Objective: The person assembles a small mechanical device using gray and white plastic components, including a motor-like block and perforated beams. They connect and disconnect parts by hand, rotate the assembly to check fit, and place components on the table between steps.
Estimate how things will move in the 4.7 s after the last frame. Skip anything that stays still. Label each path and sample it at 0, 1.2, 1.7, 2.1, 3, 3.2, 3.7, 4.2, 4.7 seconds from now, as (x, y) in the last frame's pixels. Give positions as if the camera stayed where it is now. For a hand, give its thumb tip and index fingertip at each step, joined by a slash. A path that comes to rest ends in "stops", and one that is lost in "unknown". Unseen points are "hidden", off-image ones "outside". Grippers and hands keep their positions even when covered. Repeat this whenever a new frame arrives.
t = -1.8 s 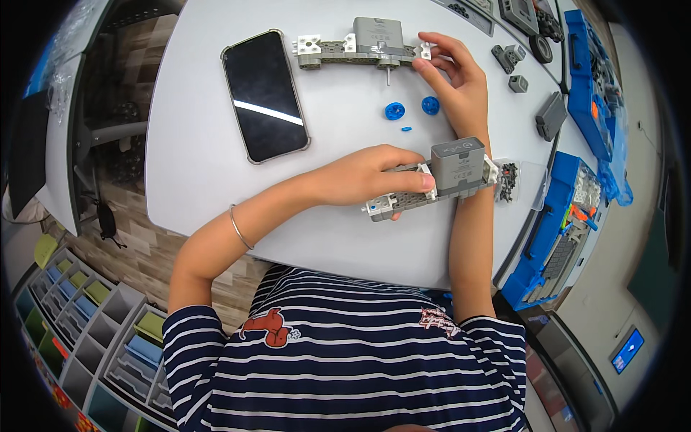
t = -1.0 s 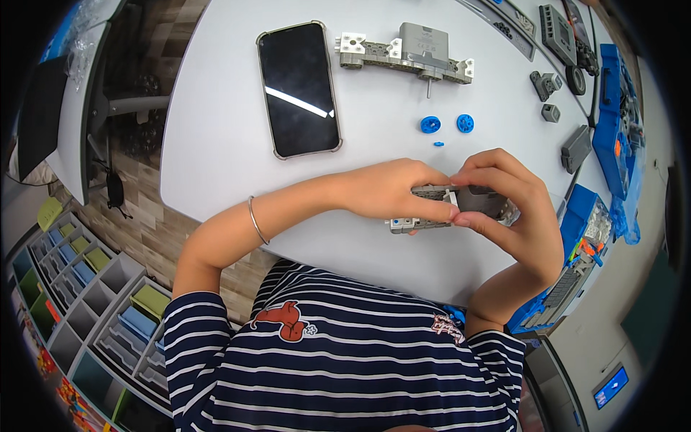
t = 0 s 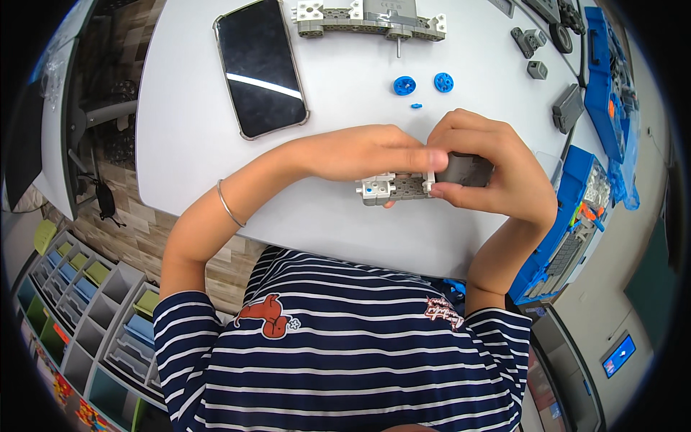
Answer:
gray VEX motor and beam assembly: (437, 179) (436, 182) (436, 190) (429, 195) (435, 183) (434, 184) (445, 183) (452, 194) (451, 177)
gray perforated beam with white end connector: hidden hidden hidden hidden (424, 169) (429, 171) (442, 169) (442, 169) (449, 161)
white corner connector: (430, 181) (423, 182) (424, 191) (419, 196) (428, 187) (431, 190) (443, 185) (442, 195) (442, 182)
left hand: (451, 160)/(418, 196) (445, 140)/(411, 187) (447, 156)/(414, 199) (448, 161)/(411, 202) (406, 213)/(414, 184) (412, 213)/(420, 180) (435, 213)/(440, 172) (432, 190)/(435, 164) (435, 182)/(427, 161)
right hand: (443, 191)/(431, 161) (449, 190)/(431, 164) (450, 201)/(433, 183) (445, 203)/(426, 190) (442, 209)/(431, 199) (446, 210)/(435, 198) (447, 207)/(445, 192) (450, 216)/(446, 176) (431, 210)/(446, 186)

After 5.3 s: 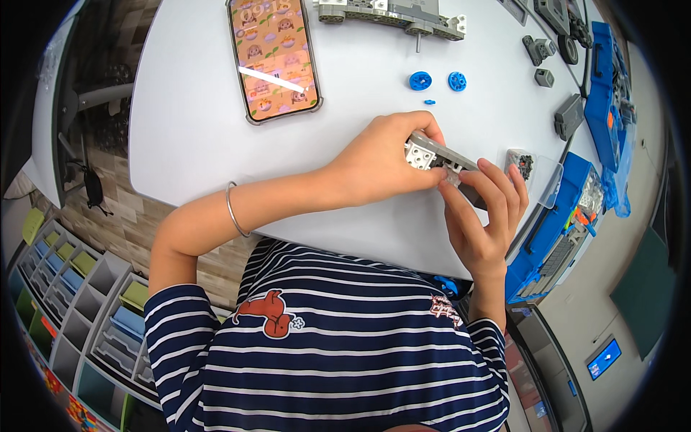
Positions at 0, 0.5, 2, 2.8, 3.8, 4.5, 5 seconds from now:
gray VEX motor and beam assembly: (456, 177) (450, 176) (460, 185) (456, 175) (456, 175) (454, 148) (441, 156)
gray perforated beam with white end connector: (452, 157) (449, 159) (461, 164) (453, 155) (465, 162) (467, 136) (454, 146)
white corner connector: (452, 177) (448, 181) (454, 184) (453, 175) (459, 178) (457, 163) (440, 162)
left hand: (446, 177)/(434, 155) (441, 175)/(437, 153) (443, 174)/(447, 152) (440, 170)/(436, 152) (447, 176)/(445, 153) (450, 155)/(451, 136) (441, 150)/(439, 134)
right hand: (450, 198)/(443, 187) (449, 199)/(441, 187) (451, 197)/(449, 198) (451, 192)/(446, 184) (448, 196)/(451, 188) (441, 179)/(447, 170) (514, 82)/(533, 73)

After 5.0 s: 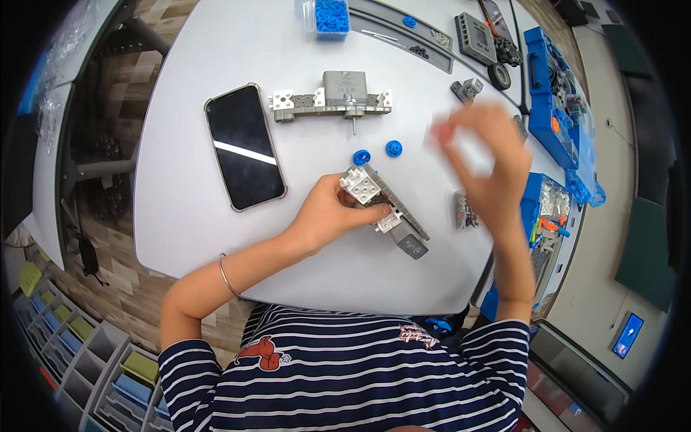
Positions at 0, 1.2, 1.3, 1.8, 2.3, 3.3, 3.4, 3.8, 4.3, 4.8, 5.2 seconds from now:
gray VEX motor and beam assembly: (389, 216) (393, 248) (394, 254) (392, 253) (392, 249) (385, 252) (385, 251) (385, 250) (390, 236) (379, 209) (388, 204)
gray perforated beam with white end connector: (398, 205) (408, 240) (409, 248) (408, 247) (406, 242) (402, 247) (400, 248) (400, 246) (402, 225) (392, 189) (396, 185)
white corner connector: (389, 221) (396, 256) (396, 263) (395, 262) (392, 254) (387, 254) (387, 253) (387, 253) (387, 232) (383, 217) (397, 207)
small blue wheel: (394, 148) (394, 148) (394, 148) (362, 168) (381, 142) hidden hidden hidden hidden hidden hidden
left hand: (386, 211)/(385, 197) (396, 252)/(395, 231) (394, 259)/(396, 238) (394, 257)/(396, 236) (392, 248)/(395, 231) (390, 247)/(387, 234) (389, 247)/(387, 234) (387, 250)/(390, 234) (385, 225)/(387, 210) (378, 201)/(376, 188) (386, 205)/(389, 190)
right hand: (433, 140)/(445, 127) (407, 143)/(407, 125) (397, 174)/(393, 150) (373, 174)/(369, 154) (391, 153)/(386, 133) (381, 184)/(377, 171) (379, 182)/(375, 172) (365, 17)/(373, 14) (445, 128)/(446, 119) (374, 229)/(382, 204) (385, 226)/(399, 205)

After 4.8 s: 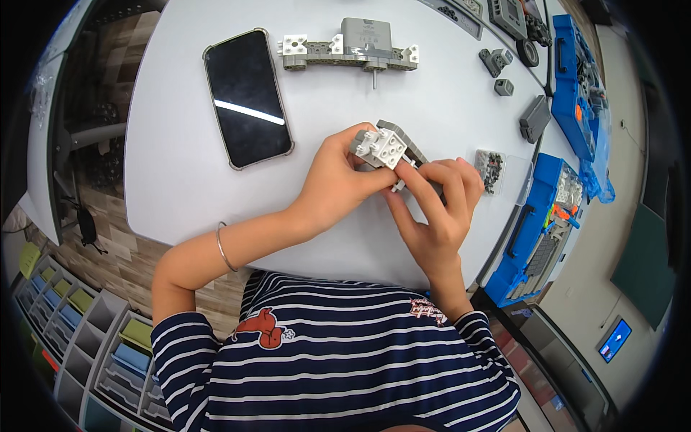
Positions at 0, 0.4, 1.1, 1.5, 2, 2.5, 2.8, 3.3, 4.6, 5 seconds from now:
gray VEX motor and beam assembly: (397, 173) (408, 168) (417, 167) (418, 165) (420, 173) (413, 172) (419, 188) (418, 188) (402, 190) (409, 192)
gray perforated beam with white end connector: (413, 152) (419, 148) (422, 148) (425, 145) (426, 155) (417, 158) (428, 174) (454, 166) (424, 177) (452, 191)
white corner connector: (402, 181) (418, 172) (420, 170) (423, 168) (424, 175) (422, 174) (416, 191) (410, 171) (376, 166) hidden
left hand: (397, 164)/(395, 149) (406, 169)/(409, 153) (400, 172)/(404, 152) (404, 177)/(407, 150) (408, 186)/(408, 159) (416, 198)/(408, 152) (408, 206)/(408, 150) (401, 183)/(406, 145) (408, 170)/(412, 153) (398, 188)/(408, 171)
right hand: (390, 194)/(403, 168) (402, 192)/(420, 170) (428, 189)/(424, 175) (429, 188)/(425, 173) (429, 194)/(423, 182) (424, 197)/(415, 176) (420, 199)/(437, 151) (423, 186)/(421, 156) (427, 158)/(428, 121) (421, 213)/(440, 161)

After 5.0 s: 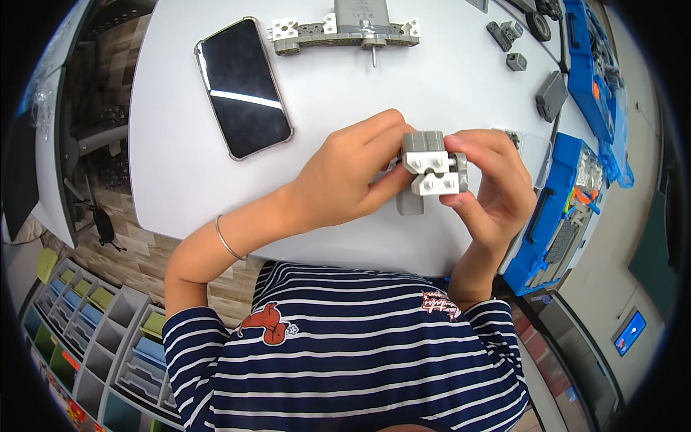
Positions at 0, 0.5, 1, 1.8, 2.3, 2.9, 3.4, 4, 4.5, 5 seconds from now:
gray VEX motor and beam assembly: (417, 175) (414, 171) (395, 152) (393, 142) (403, 133) (383, 159) (342, 188) (413, 175) (402, 189) (405, 193)
gray perforated beam with white end connector: (461, 173) (471, 174) (429, 124) (425, 108) (439, 106) (434, 148) (434, 182) stops
white corner connector: hidden hidden hidden hidden hidden hidden hidden (327, 230) (348, 217) (355, 210)
left hand: (406, 170)/(415, 151) (405, 165)/(408, 149) (399, 112)/(406, 117) (395, 101)/(399, 110) (416, 104)/(419, 103) (420, 190)/(402, 147) (311, 185)/(349, 165) (331, 237)/(340, 209) (346, 225)/(346, 199) (351, 222)/(348, 195)
right hand: (429, 197)/(447, 140) (445, 193)/(462, 142) (415, 146)/(413, 125) (420, 119)/(411, 110) (432, 114)/(424, 109) (457, 128)/(431, 113) (416, 198)/(421, 165) (447, 201)/(433, 182) (438, 209)/(426, 186) (439, 211)/(426, 189)

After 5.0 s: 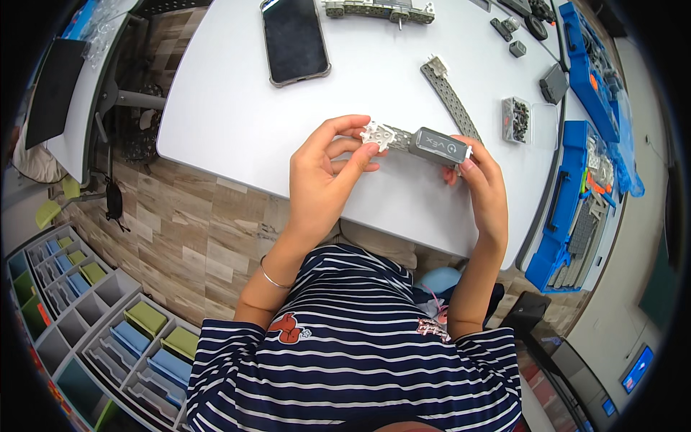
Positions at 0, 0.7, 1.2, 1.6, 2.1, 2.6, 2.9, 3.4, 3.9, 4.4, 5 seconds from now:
gray VEX motor and beam assembly: (425, 143) (430, 142) (426, 145) (428, 145) (422, 146) (421, 136) (422, 160) (414, 158) (416, 157) (434, 155) (422, 153)
white corner connector: (378, 136) (400, 130) (398, 136) (399, 138) (401, 144) (398, 137) (412, 166) (410, 171) (411, 173) (434, 172) (423, 166)
left hand: (373, 146)/(372, 121) (387, 129)/(405, 116) (389, 132)/(401, 124) (391, 133)/(403, 125) (393, 142)/(401, 134) (394, 142)/(396, 129) (401, 170)/(404, 154) (399, 173)/(404, 159) (403, 176)/(409, 158) (413, 189)/(432, 158) (404, 188)/(423, 160)
right hand: (459, 159)/(445, 143) (470, 155)/(450, 141) (468, 149)/(448, 138) (470, 143)/(449, 135) (470, 140)/(461, 127) (428, 163)/(417, 145) (427, 181)/(423, 172) (427, 181)/(428, 175) (432, 177)/(414, 159) (438, 177)/(441, 149) (429, 187)/(443, 149)

